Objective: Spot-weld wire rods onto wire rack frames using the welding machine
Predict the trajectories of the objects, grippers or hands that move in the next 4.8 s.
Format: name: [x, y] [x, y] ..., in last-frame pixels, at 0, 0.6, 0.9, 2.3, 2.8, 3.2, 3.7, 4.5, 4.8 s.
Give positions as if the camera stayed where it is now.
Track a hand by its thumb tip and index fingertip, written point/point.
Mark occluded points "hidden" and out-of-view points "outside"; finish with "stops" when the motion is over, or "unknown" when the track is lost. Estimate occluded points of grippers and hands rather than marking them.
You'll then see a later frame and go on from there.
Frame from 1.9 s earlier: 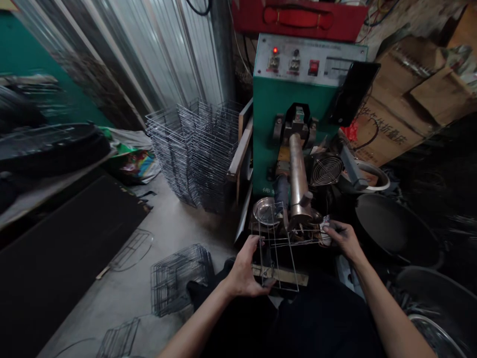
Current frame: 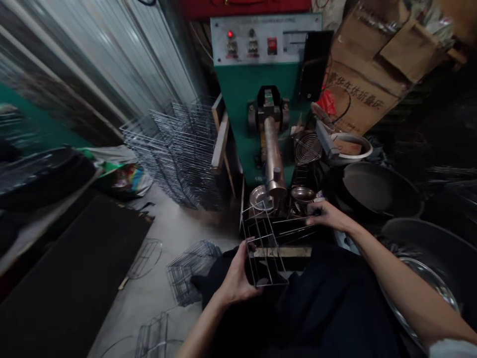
wire rack frame with arched handle: [273, 242] [272, 230] [273, 226] [273, 224] [272, 215] [271, 213] [275, 237] [312, 356] [312, 337]
thin wire rod: [291, 232] [283, 216] [283, 212] hidden hidden hidden hidden hidden hidden
left hand: [261, 282]/[253, 240] [262, 263]/[256, 225] [263, 257]/[257, 222] [266, 252]/[255, 220] [266, 242]/[256, 213] [264, 239]/[257, 212] [270, 278]/[255, 247] [235, 289]/[238, 273] [267, 236]/[270, 234]
right hand: [304, 222]/[313, 221] [298, 204]/[309, 211] [297, 201]/[309, 208] [297, 204]/[305, 209] [294, 199]/[304, 205] [294, 197]/[303, 203] [317, 213]/[315, 204] [305, 241]/[297, 236] [313, 233]/[306, 230]

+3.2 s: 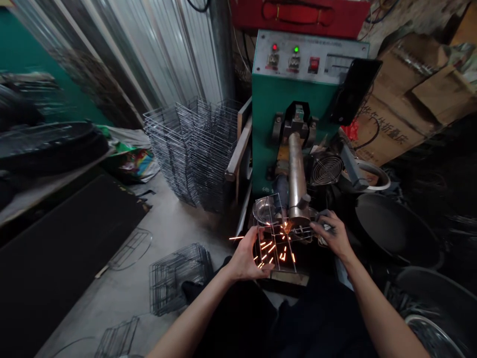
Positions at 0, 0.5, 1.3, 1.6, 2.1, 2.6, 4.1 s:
wire rack frame with arched handle: [282, 235] [283, 266] outside outside outside outside outside
left hand: [270, 265]/[267, 231] [273, 319]/[259, 274] [230, 326]/[235, 302] [275, 263]/[278, 261] [272, 257]/[274, 255] [267, 239]/[268, 240] [269, 237]/[272, 239]
right hand: [311, 223]/[318, 231] [336, 247]/[331, 235] [317, 278]/[306, 269] [327, 270]/[318, 263] [316, 263]/[311, 260] [306, 242]/[303, 244] [306, 239]/[303, 241]

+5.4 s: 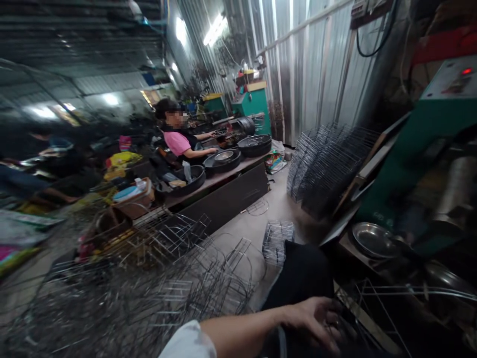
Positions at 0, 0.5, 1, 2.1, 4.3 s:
wire rack frame with arched handle: [395, 318] [402, 290] [378, 269] [362, 246] [374, 226]
left hand: outside/[349, 314] [352, 332]/[356, 265] [341, 287]/[347, 248] [332, 261]/[336, 232] [343, 250]/[342, 213]

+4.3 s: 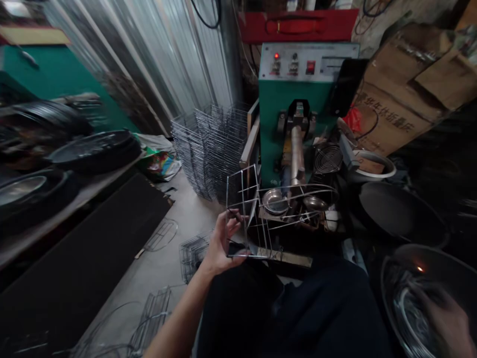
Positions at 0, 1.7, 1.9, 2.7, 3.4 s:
wire rack frame with arched handle: [265, 212] [261, 203] [253, 199] [258, 188] [258, 186]
left hand: [248, 254]/[236, 214] [251, 235]/[235, 193] unknown
right hand: [399, 269]/[403, 278] [304, 223]/[291, 217] [303, 222]/[289, 216] [301, 220]/[287, 212] [308, 212]/[299, 212]

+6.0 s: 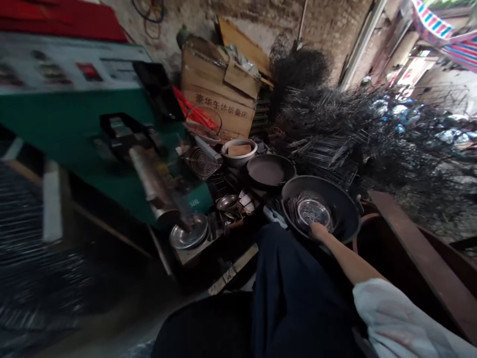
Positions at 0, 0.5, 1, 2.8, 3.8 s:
wire rack frame with arched handle: hidden hidden [201, 277] [187, 252] [187, 246]
thin wire rod: hidden hidden [283, 185] [203, 235] hidden
right hand: [309, 232]/[311, 228] [318, 216]/[317, 213] [309, 185]/[303, 191] [209, 220]/[228, 216] unknown

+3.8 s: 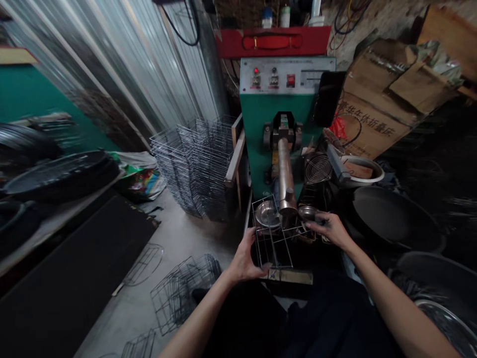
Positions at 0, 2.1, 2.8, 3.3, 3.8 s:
wire rack frame with arched handle: [277, 236] [279, 228] [281, 229] [274, 233] [277, 252]
left hand: [269, 266]/[260, 228] [271, 257]/[263, 227] [269, 258]/[259, 227] [268, 257]/[257, 225] [267, 283]/[256, 241]

